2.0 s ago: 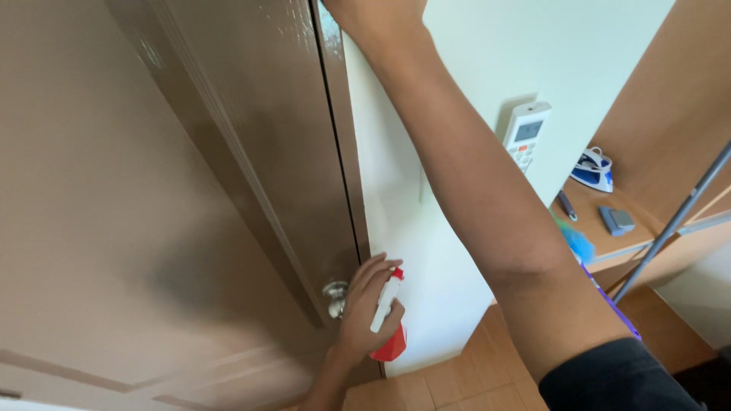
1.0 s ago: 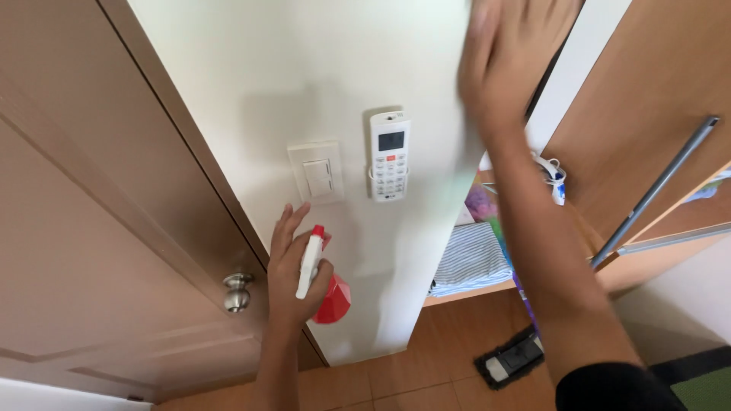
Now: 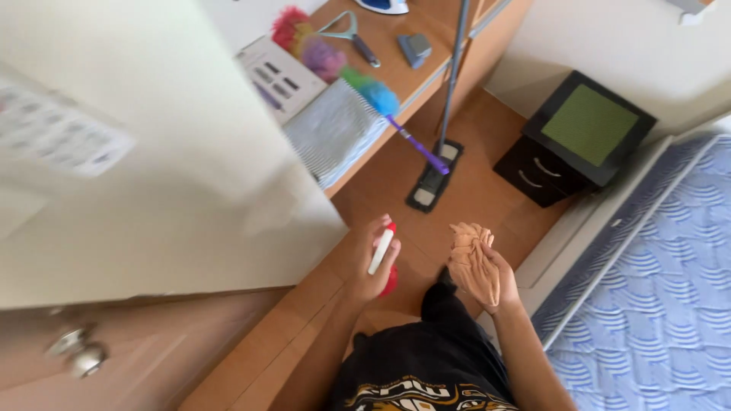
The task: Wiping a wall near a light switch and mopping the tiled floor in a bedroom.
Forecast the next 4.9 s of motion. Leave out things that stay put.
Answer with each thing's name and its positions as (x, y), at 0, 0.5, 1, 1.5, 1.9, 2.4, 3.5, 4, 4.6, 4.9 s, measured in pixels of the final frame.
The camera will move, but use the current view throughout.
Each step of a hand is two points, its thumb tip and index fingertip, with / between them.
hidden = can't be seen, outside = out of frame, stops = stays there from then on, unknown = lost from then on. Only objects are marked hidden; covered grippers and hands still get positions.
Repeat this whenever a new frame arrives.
red spray bottle with white trigger head: (385, 263) (440, 135) (410, 81) (409, 66) (404, 61) (408, 67) stops
orange cleaning cloth: (474, 263) (545, 129) (486, 81) (456, 62) (450, 29) outside (372, 26) (364, 25) (359, 16) (361, 18)
left hand: (394, 243)/(384, 220) (446, 100)/(432, 94) (404, 42)/(393, 45) (410, 33)/(394, 40) (412, 27)/(386, 38) outside/(382, 3) (374, 17)/(361, 18) (360, 23)/(354, 27) (349, 26)/(348, 28) (344, 28)/(347, 31)
right hand: (482, 244)/(460, 240) (551, 111)/(531, 113) (492, 62)/(478, 68) (455, 49)/(445, 59) (448, 22)/(436, 26) outside (370, 19)/(376, 23) (374, 10)/(371, 14) outside outside

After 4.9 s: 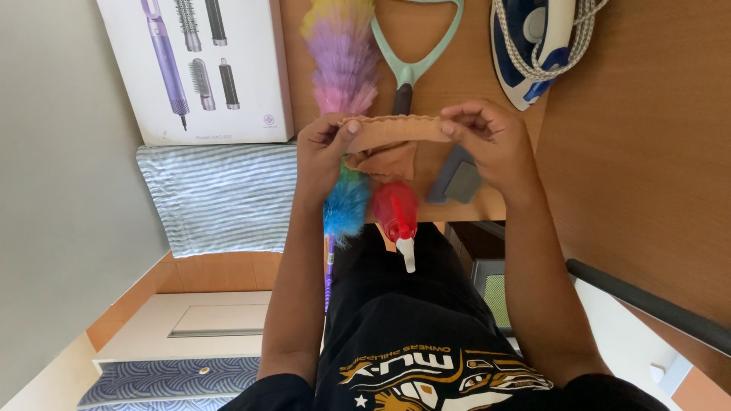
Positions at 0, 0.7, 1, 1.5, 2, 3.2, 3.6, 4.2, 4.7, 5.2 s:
orange cleaning cloth: (391, 139) (391, 135) (390, 146) (393, 127) (389, 125) (392, 137) (397, 138) (394, 90) (398, 108) (411, 123)
left hand: (354, 124)/(361, 121) (363, 125)/(362, 120) (380, 128)/(381, 116) (384, 135)/(384, 123) (379, 138)/(375, 118) (372, 141)/(374, 130) (388, 143)/(374, 95) (363, 88)/(379, 71) (385, 100)/(393, 94) (396, 110)/(398, 91)
right hand: (448, 124)/(445, 116) (426, 132)/(431, 123) (395, 135)/(394, 125) (403, 128)/(407, 118) (403, 137)/(391, 122) (409, 144)/(415, 127) (400, 158)/(408, 124) (414, 107)/(406, 96) (413, 103)/(407, 100) (435, 117)/(431, 106)

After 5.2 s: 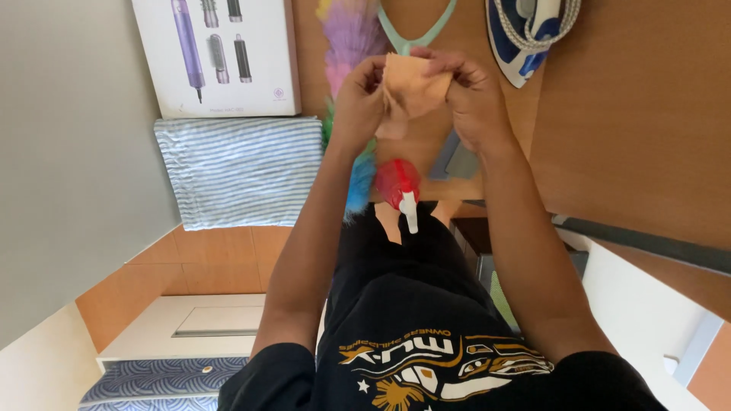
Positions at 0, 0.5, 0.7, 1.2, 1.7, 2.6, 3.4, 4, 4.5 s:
orange cleaning cloth: (411, 91) (488, 171) (553, 276) (567, 408) (445, 364) (443, 298) (435, 265) (474, 241) (505, 267)
left hand: (397, 82)/(398, 65) (454, 128)/(470, 113) (494, 197)/(516, 181) (523, 362)/(542, 339) (403, 315)/(436, 302) (437, 276)/(438, 260) (428, 246)/(431, 234) (447, 197)/(443, 186) (478, 171)/(463, 152)
right hand: (433, 80)/(428, 68) (505, 145)/(495, 132) (639, 221)/(559, 216) (550, 342)/(547, 321) (452, 325)/(444, 313) (455, 283)/(456, 266) (449, 245)/(446, 232) (481, 232)/(480, 206) (508, 261)/(503, 237)

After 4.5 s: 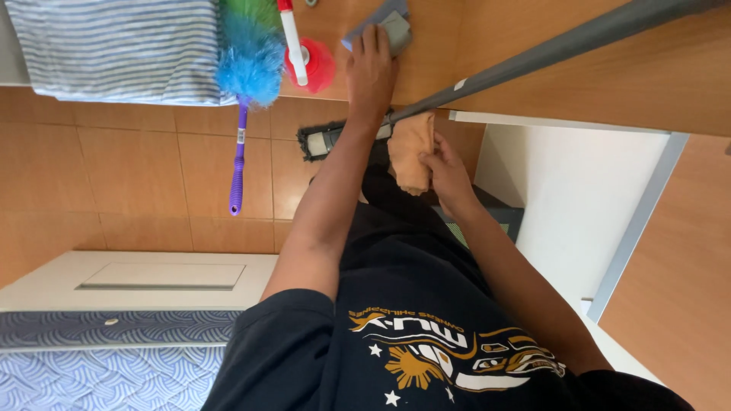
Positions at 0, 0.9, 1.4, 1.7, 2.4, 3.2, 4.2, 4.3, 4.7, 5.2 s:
red spray bottle with white trigger head: (305, 60) (305, 60) (305, 60) (300, 66) (401, 47) (401, 47) (388, 60) (382, 73) (310, 243) outside
orange cleaning cloth: (412, 151) (404, 34) (440, 44) (433, 59) stops
small gray and blue scrub brush: (384, 31) (301, 176) (290, 168) (277, 166) (320, 48) outside outside stops
left hand: (398, 59)/(379, 26) (311, 194)/(291, 182) (302, 188)/(283, 173) (290, 182)/(272, 171) (331, 62)/(315, 54) outside (392, 84)/(365, 37) (387, 94)/(361, 52) (343, 217)/(313, 197) (268, 401)/(222, 377)
right hand: (421, 154)/(420, 133) (372, 77)/(371, 38) (393, 103)/(406, 54) (288, 98)/(291, 30) (379, 123)/(428, 76) (418, 182)/(432, 153) (378, 70)/(419, 21) (376, 78)/(402, 44) (308, 249)/(301, 226) outside

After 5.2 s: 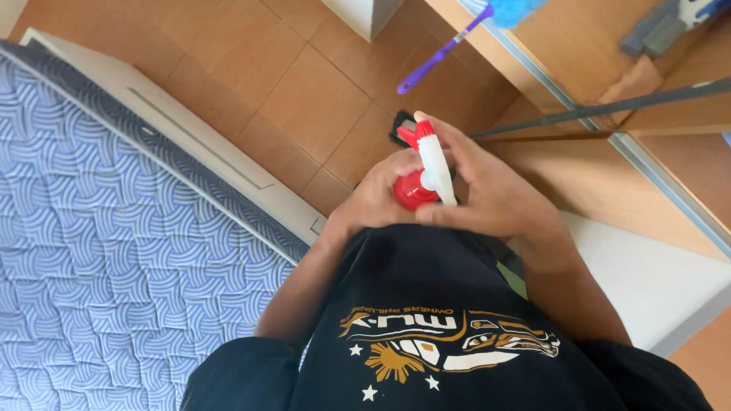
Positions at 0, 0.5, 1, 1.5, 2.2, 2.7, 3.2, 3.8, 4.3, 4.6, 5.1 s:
red spray bottle with white trigger head: (420, 179) (373, 216) (380, 257) (382, 249) (362, 248) (361, 220) (401, 202) (407, 203) (380, 212) (361, 213) (348, 217)
left hand: (427, 213)/(426, 154) (385, 249)/(367, 182) (364, 222)/(357, 214) (357, 227)/(360, 205) (361, 231)/(363, 221) (328, 197)/(327, 169) (355, 213)/(355, 205) (362, 203)/(362, 196) (350, 207)/(350, 203) (337, 211)/(337, 210) (319, 220)/(321, 216)
right hand: (420, 220)/(418, 118) (384, 202)/(371, 163) (373, 246)/(363, 213) (381, 235)/(369, 206) (361, 244)/(360, 185) (357, 199)/(339, 178) (377, 166)/(379, 162) (389, 168)/(391, 168) (355, 189)/(352, 186) (336, 192)/(332, 187) (319, 199)/(323, 195)

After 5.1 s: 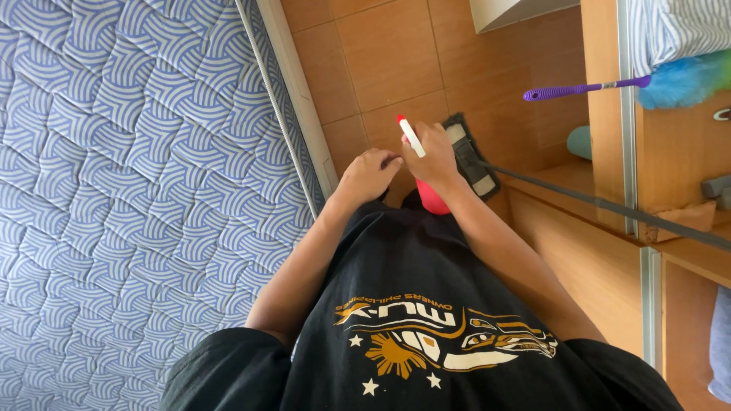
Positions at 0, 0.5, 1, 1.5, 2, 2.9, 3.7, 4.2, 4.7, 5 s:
red spray bottle with white trigger head: (426, 175) (444, 194) (464, 190) (465, 194) (471, 197) (480, 171) outside outside stops
flat mop with long gray handle: (605, 204) (605, 204) (605, 204) (605, 204) (605, 204) (605, 204) (605, 204) (605, 204) (605, 204) (633, 213)
left hand: (399, 160)/(396, 158) (406, 161)/(403, 161) (413, 164)/(410, 165) (427, 164)/(422, 164) (438, 167)/(432, 166) (458, 200)/(461, 162) (548, 229)/(542, 202) (574, 228)/(566, 201) outside outside
right hand: (405, 141)/(409, 139) (425, 160)/(429, 161) (462, 148)/(462, 151) (462, 154)/(461, 154) (474, 160)/(476, 157) (488, 152)/(516, 139) outside outside outside outside

